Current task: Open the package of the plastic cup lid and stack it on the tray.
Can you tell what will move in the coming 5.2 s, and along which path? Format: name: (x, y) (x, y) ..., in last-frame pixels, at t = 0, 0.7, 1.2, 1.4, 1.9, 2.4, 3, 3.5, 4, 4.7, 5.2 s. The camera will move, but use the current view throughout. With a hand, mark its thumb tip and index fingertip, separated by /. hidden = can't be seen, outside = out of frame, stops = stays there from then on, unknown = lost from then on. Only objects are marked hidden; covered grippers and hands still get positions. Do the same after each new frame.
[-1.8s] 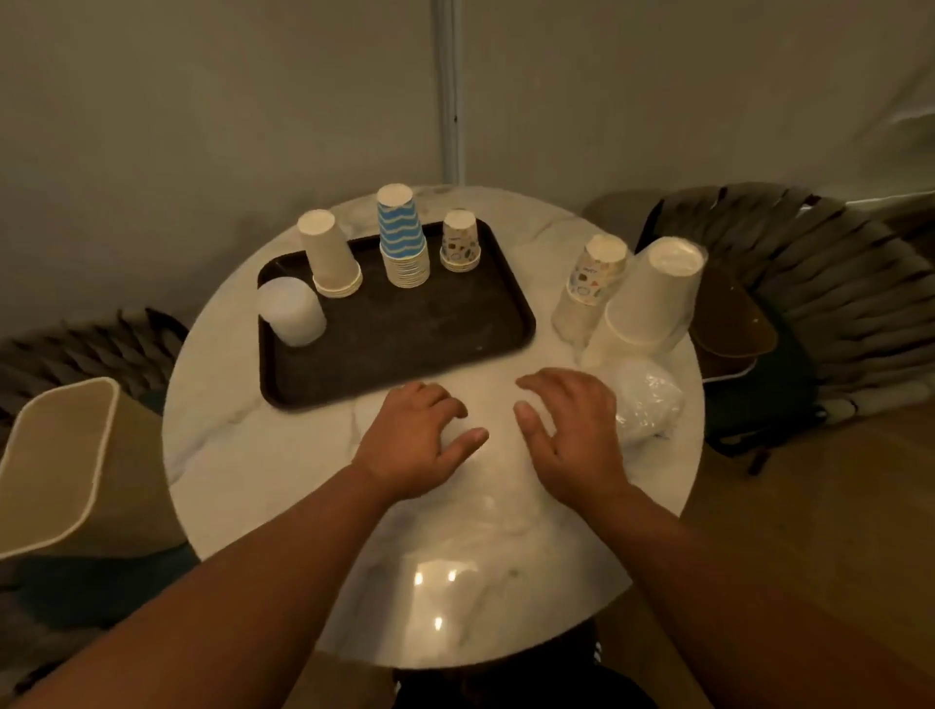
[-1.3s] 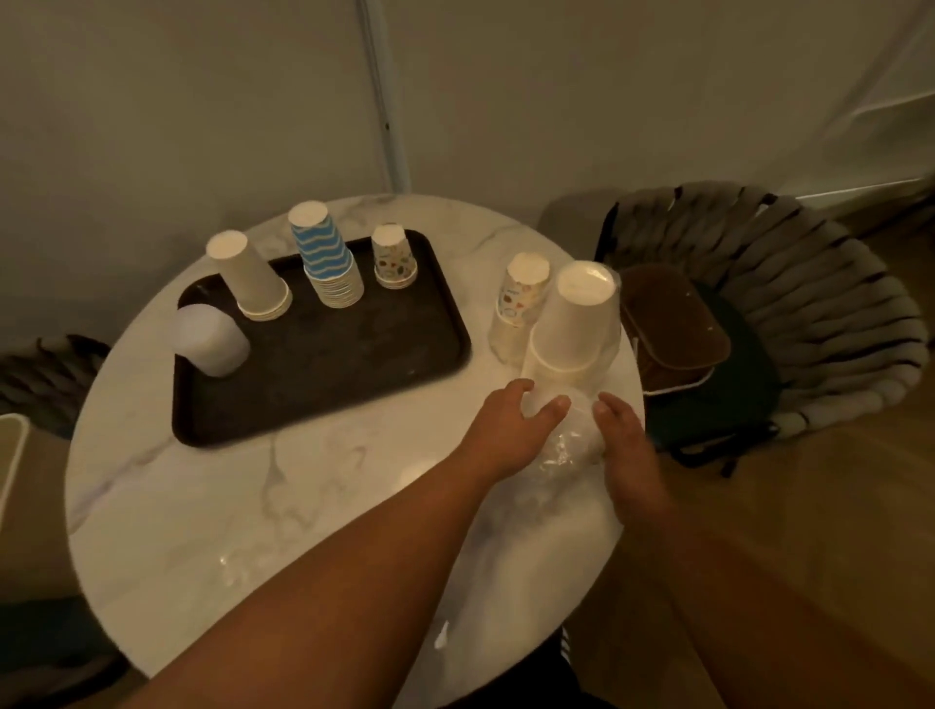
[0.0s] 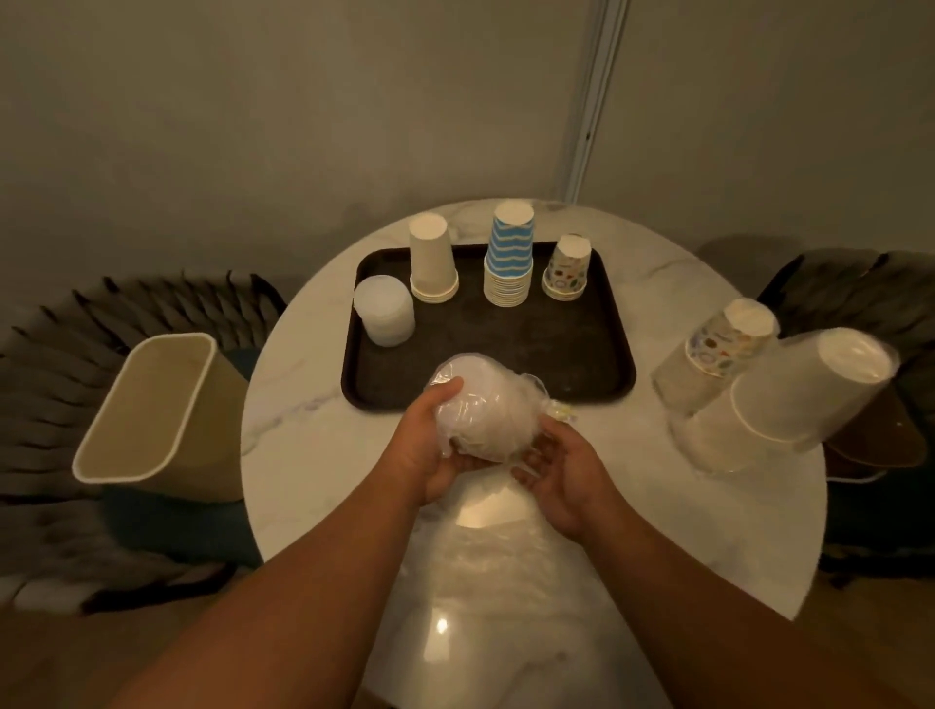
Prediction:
clear plastic bag: (489, 409) (546, 406) (582, 394) (591, 367) (592, 366) (598, 377) (600, 383) (606, 397) (630, 384) (684, 391) (653, 358)
stack of translucent cup lids: (486, 409) (543, 408) (581, 397) (590, 370) (595, 358) (592, 374) (585, 386) (606, 399) (640, 413) (628, 407) (628, 407)
left hand: (471, 382)/(483, 386) (507, 364)/(514, 367) (525, 320)/(526, 324) (572, 413)/(534, 367) (545, 400)/(549, 392) (593, 365)/(566, 304) (592, 324)/(577, 321) (616, 380)/(601, 378) (660, 395)/(641, 395) (666, 347)/(647, 345) (623, 290)/(609, 296)
right hand: (535, 420)/(520, 417) (582, 397)/(542, 399) (618, 410)/(560, 388) (631, 376)/(566, 358) (620, 370)/(558, 347) (624, 388)/(564, 363) (610, 387)/(556, 381) (620, 416)/(596, 413) (663, 426)/(645, 418) (672, 426)/(651, 418) (736, 432)/(711, 429)

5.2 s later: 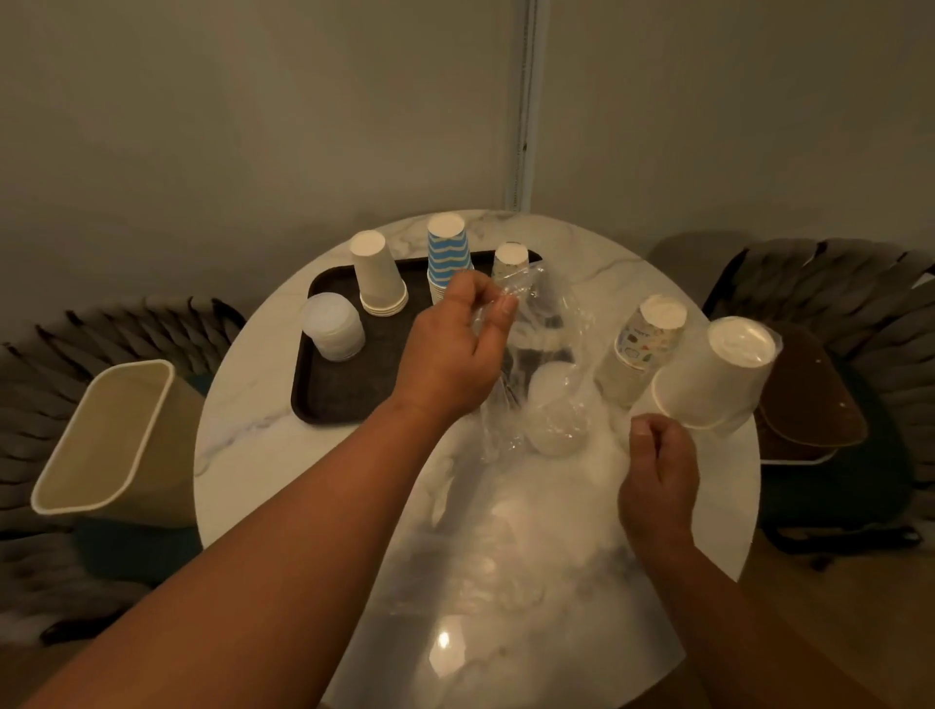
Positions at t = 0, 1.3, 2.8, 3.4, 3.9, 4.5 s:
clear plastic bag: (532, 358) (384, 377) (426, 452) (440, 441) (392, 453) (392, 453)
left hand: (511, 295)/(498, 302) (285, 357)/(270, 364) (371, 475)/(405, 437) (414, 448)/(416, 431) (526, 369)/(513, 365) (550, 393)/(537, 387)
right hand: (642, 423)/(627, 422) (423, 405)/(409, 400) (413, 478)/(417, 432) (429, 461)/(442, 416) (557, 391)/(576, 362) (568, 406)/(587, 384)

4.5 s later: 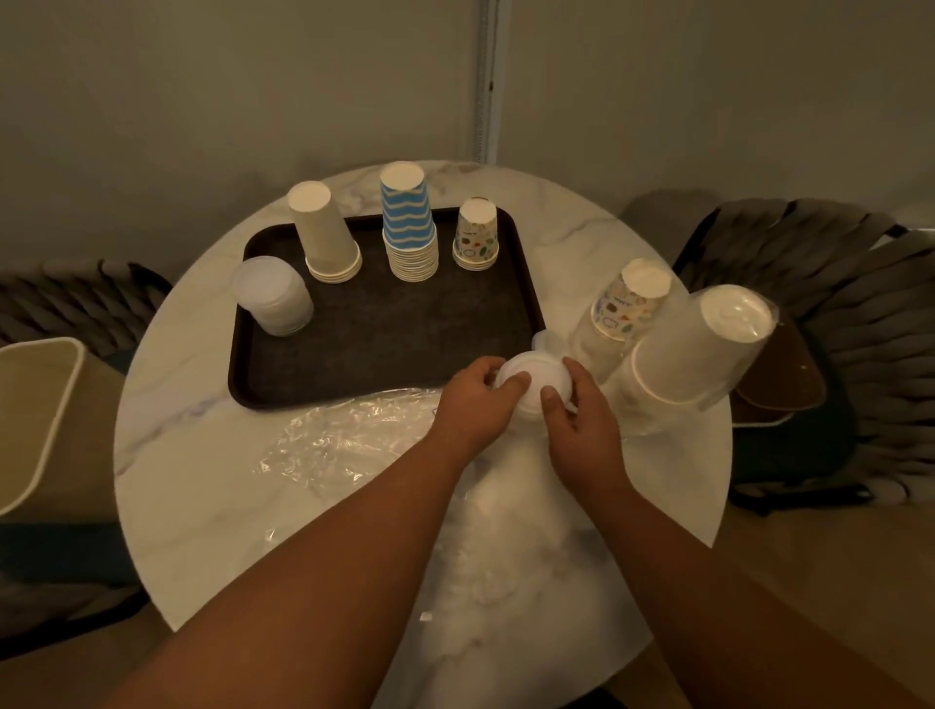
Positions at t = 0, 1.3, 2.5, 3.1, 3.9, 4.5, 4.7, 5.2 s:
stack of translucent cup lids: (533, 386) (544, 409) (491, 351) (350, 320) (371, 322) (368, 323) (368, 321) (329, 300)
translucent plastic cup lid: (549, 345) (549, 345) (440, 312) (232, 271) (228, 262) (221, 265) (201, 257) (201, 257)
left hand: (525, 369)/(510, 361) (542, 378)/(536, 388) (442, 313)/(448, 284) (309, 305)/(278, 256) (291, 294)/(280, 241) (298, 304)/(297, 258) (305, 301)/(287, 232) (333, 276)/(328, 253)
right hand: (544, 384)/(564, 359) (532, 408)/(539, 381) (483, 339)/(488, 323) (335, 309)/(353, 301) (356, 314)/(372, 304) (356, 316)/(369, 303) (355, 315)/(366, 303) (345, 258)/(333, 279)

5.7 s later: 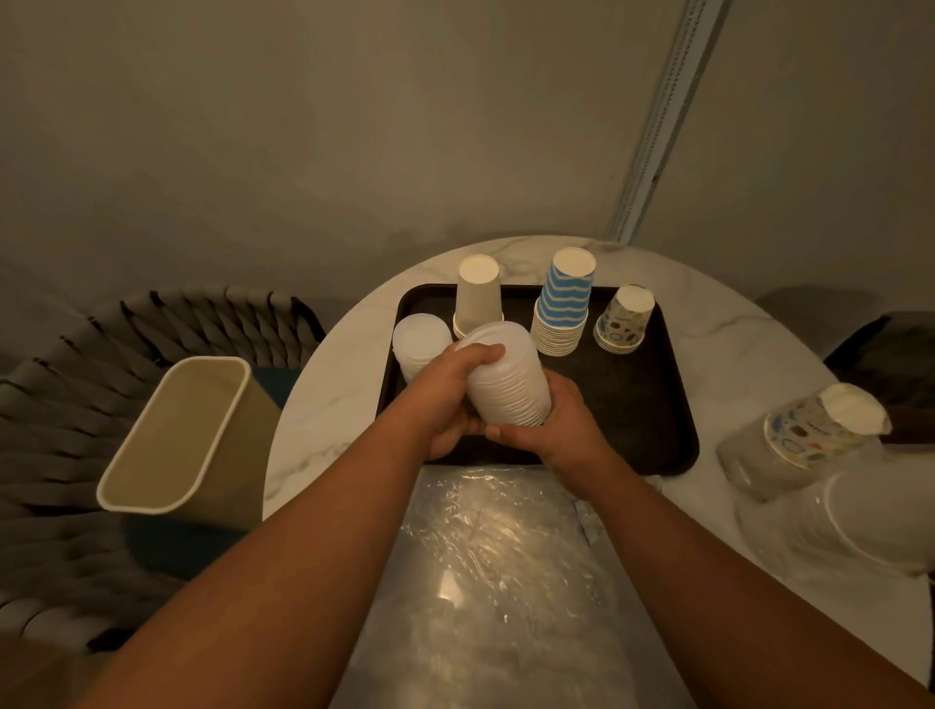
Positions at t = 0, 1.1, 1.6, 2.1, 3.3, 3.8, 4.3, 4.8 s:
stack of translucent cup lids: (505, 377) (529, 375) (525, 385) (521, 377) (545, 380) (546, 393) (498, 384) (505, 386)
translucent plastic cup lid: hidden hidden (520, 353) (413, 314) (426, 330) (426, 330) hidden hidden
translucent plastic cup lid: hidden hidden hidden hidden hidden (542, 355) (419, 325) (429, 328)
left hand: (501, 350)/(506, 338) (556, 372)/(534, 332) (543, 368)/(529, 299) (432, 339)/(420, 282) (560, 389)/(555, 323) (558, 374)/(543, 298) (432, 357)/(418, 288) (450, 362)/(440, 289)
right hand: (473, 434)/(510, 368) (479, 407)/(526, 335) (482, 409)/(530, 330) (482, 406)/(537, 332) (503, 414)/(538, 340) (505, 414)/(542, 338) (464, 411)/(501, 342) (472, 416)/(506, 351)

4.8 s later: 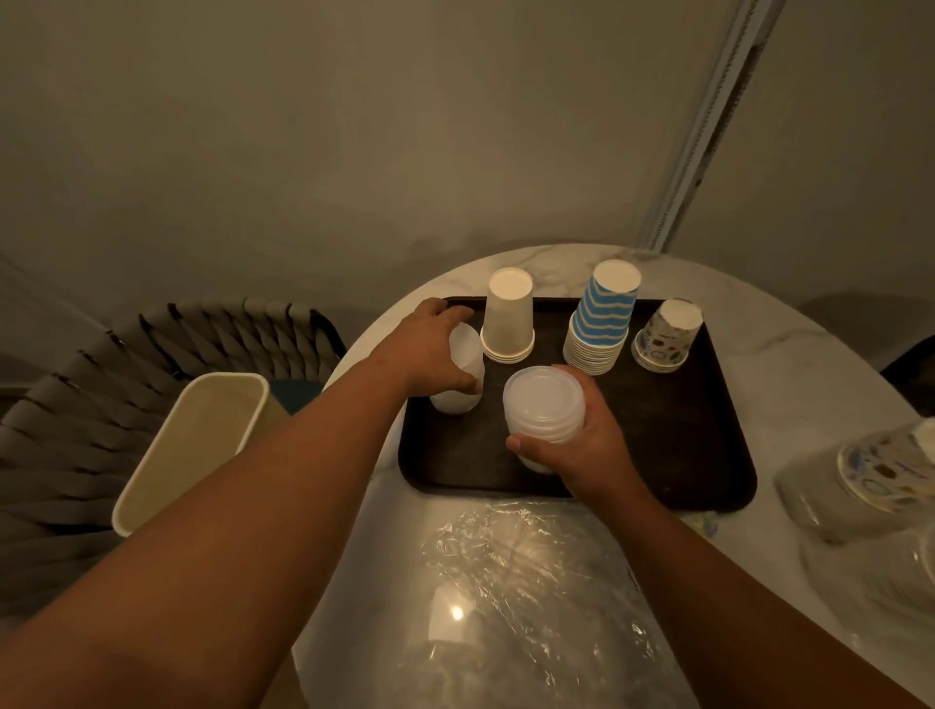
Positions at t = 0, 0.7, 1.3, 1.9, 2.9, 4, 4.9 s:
stack of translucent cup lids: (544, 414) (552, 401) (538, 407) (530, 403) (547, 394) (522, 404) (528, 402)
translucent plastic cup lid: hidden hidden (533, 376) (457, 338) (443, 339) hidden hidden
translucent plastic cup lid: hidden hidden hidden hidden hidden (492, 323) (465, 336)
left hand: (481, 384)/(468, 305) (571, 408)/(559, 341) (554, 396)/(544, 331) (471, 364)/(463, 302) (566, 408)/(552, 346) (516, 347)/(496, 282) (482, 379)/(471, 300)
right hand: (508, 447)/(545, 375) (503, 436)/(540, 356) (494, 438)/(526, 358) (496, 429)/(535, 358) (495, 435)/(532, 350) (484, 424)/(524, 360) (493, 420)/(533, 358)

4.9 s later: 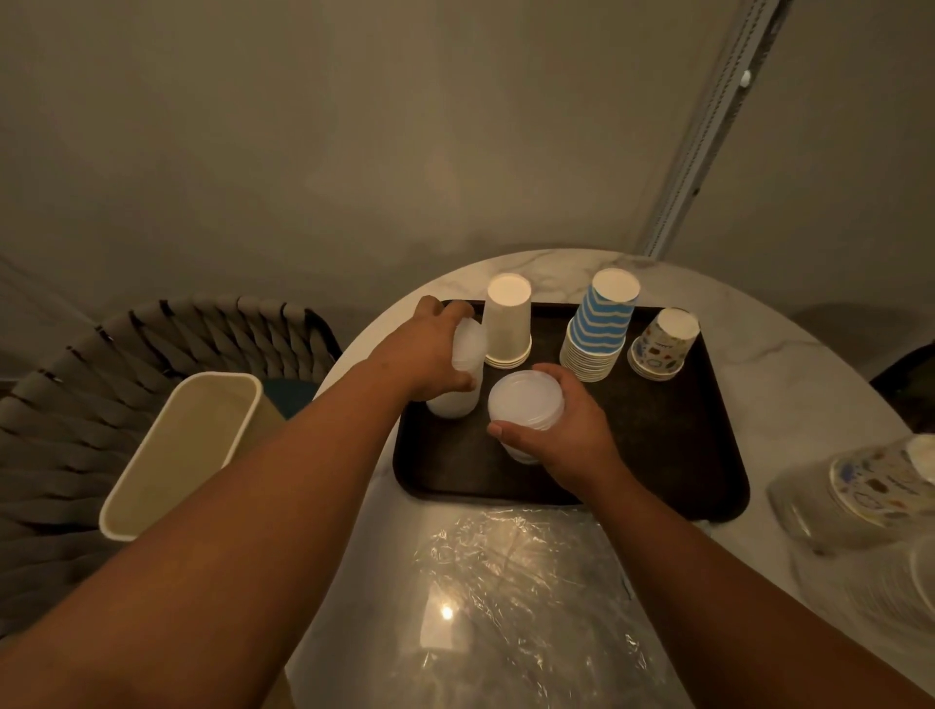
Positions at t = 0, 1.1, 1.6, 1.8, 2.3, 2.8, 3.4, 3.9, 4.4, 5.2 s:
stack of translucent cup lids: (526, 411) (524, 417) (546, 402) (548, 390) (530, 383) (499, 369) (514, 372) (526, 400) (526, 399) (538, 377)
translucent plastic cup lid: (463, 342) (460, 349) (442, 341) (442, 341) (442, 341) hidden hidden hidden hidden hidden
translucent plastic cup lid: hidden hidden hidden hidden hidden (477, 345) (462, 323) (458, 338) (459, 339) (435, 324)
left hand: (480, 387)/(470, 306) (478, 378)/(486, 322) (550, 344)/(523, 319) (593, 397)/(548, 353) (560, 389)/(519, 321) (510, 357)/(501, 320) (491, 336)/(469, 294) (473, 371)/(469, 296) (474, 378)/(473, 302) (555, 379)/(536, 323)
right hand: (490, 428)/(531, 367) (488, 437)/(530, 372) (496, 433)/(530, 358) (504, 434)/(533, 358) (482, 420)/(523, 339) (454, 393)/(498, 317) (475, 388)/(519, 330) (492, 415)/(535, 356) (489, 420)/(534, 355) (487, 410)/(539, 321)

